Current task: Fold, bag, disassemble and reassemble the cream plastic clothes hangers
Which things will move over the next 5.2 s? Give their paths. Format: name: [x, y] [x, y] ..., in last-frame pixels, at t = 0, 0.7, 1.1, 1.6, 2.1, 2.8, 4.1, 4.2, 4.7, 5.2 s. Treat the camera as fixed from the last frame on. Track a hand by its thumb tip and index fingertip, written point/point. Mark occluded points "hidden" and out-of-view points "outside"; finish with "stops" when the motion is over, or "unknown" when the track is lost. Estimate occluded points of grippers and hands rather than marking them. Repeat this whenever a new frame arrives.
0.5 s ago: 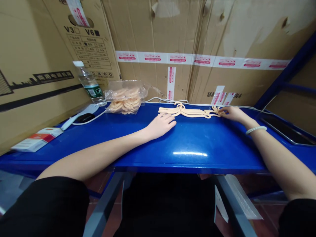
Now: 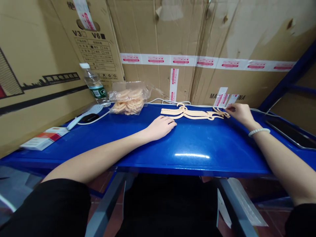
cream plastic hanger: [184, 113] [184, 113] [183, 113] [185, 115] [191, 108] [193, 109] [193, 109] [193, 108] [191, 109] [192, 101]
cream hanger end piece: [221, 109] [169, 119] [160, 108] [152, 106] [153, 105] [155, 105] [155, 104] [155, 104] [154, 104] [151, 106]
left hand: [173, 127]/[175, 126] [182, 125]/[181, 125] [168, 113]/[168, 116] [161, 111]/[160, 111] [162, 111]/[158, 110] [163, 111]/[160, 110] [163, 109]/[159, 109] [163, 109]/[160, 109] [162, 111]/[159, 110] [162, 108]/[162, 111]
right hand: [226, 110]/[226, 110] [180, 126]/[184, 126] [196, 121]/[193, 118] [196, 120]/[197, 120] [196, 115]/[197, 114] [197, 115]/[198, 114] [198, 114]/[198, 114] [198, 114]/[198, 114] [197, 115]/[197, 115] [197, 112]/[198, 110]

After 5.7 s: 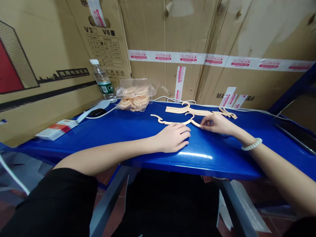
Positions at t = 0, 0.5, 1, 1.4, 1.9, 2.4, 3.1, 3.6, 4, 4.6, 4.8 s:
cream hanger end piece: hidden hidden hidden hidden hidden hidden hidden [227, 111] [233, 101] [178, 117] [170, 108]
left hand: [189, 142]/[188, 139] [185, 136]/[185, 128] [162, 118]/[160, 116] [154, 117]/[156, 118] [144, 114]/[152, 115] [155, 115]/[159, 117] [186, 146]/[188, 145] [186, 147]/[188, 146] [186, 145]/[189, 147] [187, 120]/[183, 124] [178, 111]/[174, 114]
right hand: [200, 127]/[201, 128] [200, 122]/[199, 123] [214, 123]/[213, 122] [215, 121]/[216, 122] [234, 111]/[237, 112] [231, 117]/[231, 115] [230, 117]/[229, 114] [232, 117]/[230, 115] [239, 106]/[237, 103] [192, 125]/[191, 119] [206, 118]/[202, 115]

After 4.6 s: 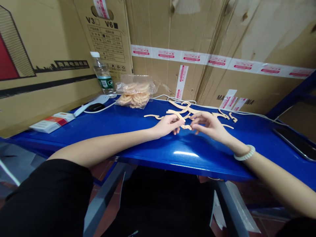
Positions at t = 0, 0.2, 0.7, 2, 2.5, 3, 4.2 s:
cream plastic hanger: [188, 109] [188, 109] [189, 111] [204, 100] [202, 101] [202, 103] [201, 93]
cream hanger end piece: [179, 117] [171, 106] [152, 94] [159, 96] stops
left hand: [187, 120]/[182, 123] [178, 110]/[175, 113] [164, 98]/[163, 99] [167, 102]/[163, 102] [169, 103]/[164, 102] [168, 104]/[163, 103] [168, 104]/[166, 104]
right hand: [193, 125]/[191, 119] [205, 119]/[202, 115] [206, 117]/[205, 118] [213, 111]/[212, 110] [213, 111]/[212, 110] [213, 111]/[212, 110] [210, 111]/[212, 109]

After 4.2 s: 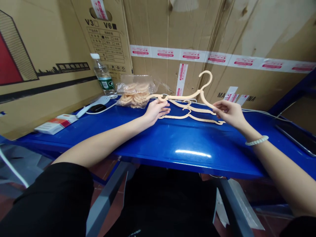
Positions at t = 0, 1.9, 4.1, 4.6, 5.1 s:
cream plastic hanger: [201, 91] [190, 119] stops
cream hanger end piece: [158, 97] [157, 120] stops
right hand: [211, 109]/[212, 108] [206, 118]/[208, 122] unknown

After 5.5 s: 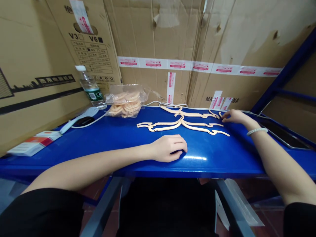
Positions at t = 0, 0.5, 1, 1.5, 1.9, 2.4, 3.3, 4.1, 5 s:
cream plastic hanger: [180, 113] [180, 113] [180, 113] [180, 113] [180, 113] [183, 109] [190, 111] [185, 111] [180, 119]
cream hanger end piece: [222, 117] [223, 112] [177, 127] [168, 125] [159, 114] [155, 111] [150, 106] [148, 108] [144, 135]
left hand: [181, 152]/[186, 154] [180, 152]/[185, 155] [181, 141]/[187, 129] [175, 131]/[174, 128] [163, 123]/[158, 116] [160, 119]/[160, 117] [160, 117]/[155, 114] [156, 116]/[154, 114] [183, 161]/[186, 155]
right hand: [223, 121]/[222, 120] [228, 115]/[227, 115] [184, 125]/[185, 122] [195, 117]/[192, 112] [197, 117]/[194, 114] [199, 117]/[199, 117] [201, 119]/[200, 117] [198, 121]/[198, 119] [199, 128]/[199, 126]

